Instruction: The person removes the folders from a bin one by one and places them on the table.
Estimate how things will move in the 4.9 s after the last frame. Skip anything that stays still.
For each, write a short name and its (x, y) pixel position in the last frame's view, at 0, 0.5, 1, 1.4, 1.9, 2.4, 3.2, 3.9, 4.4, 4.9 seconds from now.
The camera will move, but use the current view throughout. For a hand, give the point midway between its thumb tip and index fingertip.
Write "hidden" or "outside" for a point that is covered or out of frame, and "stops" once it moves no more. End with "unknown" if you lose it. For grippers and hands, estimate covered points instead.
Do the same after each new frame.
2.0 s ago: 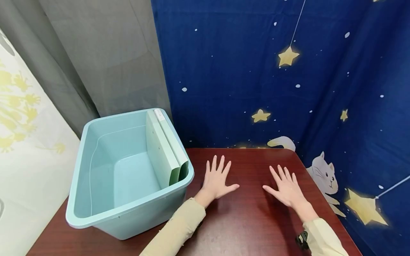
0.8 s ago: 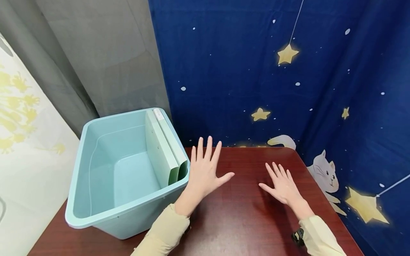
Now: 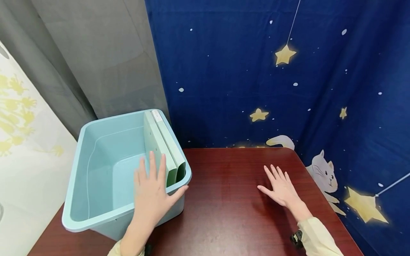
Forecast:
left hand: (171, 170) (144, 190) (133, 209) (132, 211) (132, 210) (132, 210) (132, 210) stops

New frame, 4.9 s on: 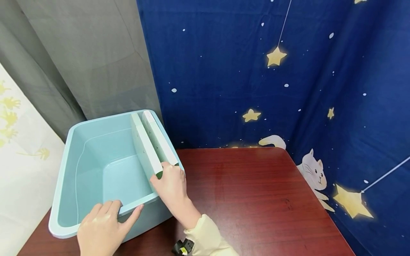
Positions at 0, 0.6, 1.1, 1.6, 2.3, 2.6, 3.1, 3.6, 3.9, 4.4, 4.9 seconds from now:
pale green folder: (145, 151) (146, 151) (148, 147) (157, 142) (163, 134) (175, 127) (192, 117) (214, 115) (226, 117) (222, 131) (219, 139)
right hand: (153, 175) (157, 161) (165, 151) (179, 145) (198, 141) (211, 137) (236, 132) (263, 133) (272, 135) (262, 142) (256, 149)

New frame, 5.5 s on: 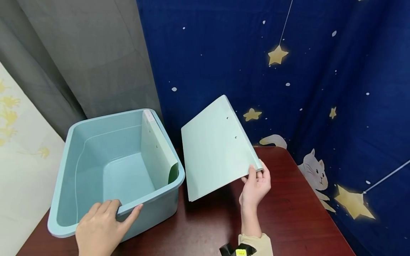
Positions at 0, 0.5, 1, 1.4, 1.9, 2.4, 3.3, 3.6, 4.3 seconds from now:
pale green folder: (217, 149) (217, 157) (215, 162) (213, 166) (212, 168) (209, 170) (208, 172) (207, 173) (207, 175)
right hand: (252, 162) (250, 170) (246, 175) (241, 178) (239, 180) (235, 181) (233, 183) (232, 185) (232, 187)

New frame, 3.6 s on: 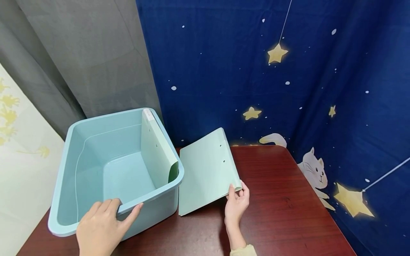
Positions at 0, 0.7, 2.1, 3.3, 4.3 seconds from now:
pale green folder: (207, 172) (206, 174) (207, 177) (215, 176) (215, 176)
right hand: (232, 183) (232, 186) (234, 191) (238, 192) (231, 183)

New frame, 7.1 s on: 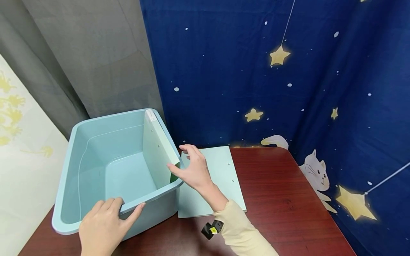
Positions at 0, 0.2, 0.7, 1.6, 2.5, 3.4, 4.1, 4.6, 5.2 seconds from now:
pale green folder with spine label: (159, 151) (159, 151) (158, 151) (154, 150) (156, 149) (162, 141) (168, 135) (173, 129) (188, 119)
right hand: (170, 156) (167, 158) (164, 159) (170, 155) (173, 148) (188, 133) (201, 126) (210, 122) (230, 116)

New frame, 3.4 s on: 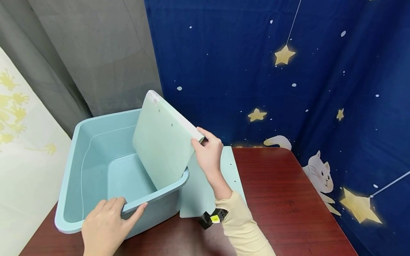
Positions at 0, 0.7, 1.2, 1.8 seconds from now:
pale green folder with spine label: (165, 141) (171, 134) (177, 129) (191, 119)
right hand: (192, 133) (204, 125) (214, 122) (235, 116)

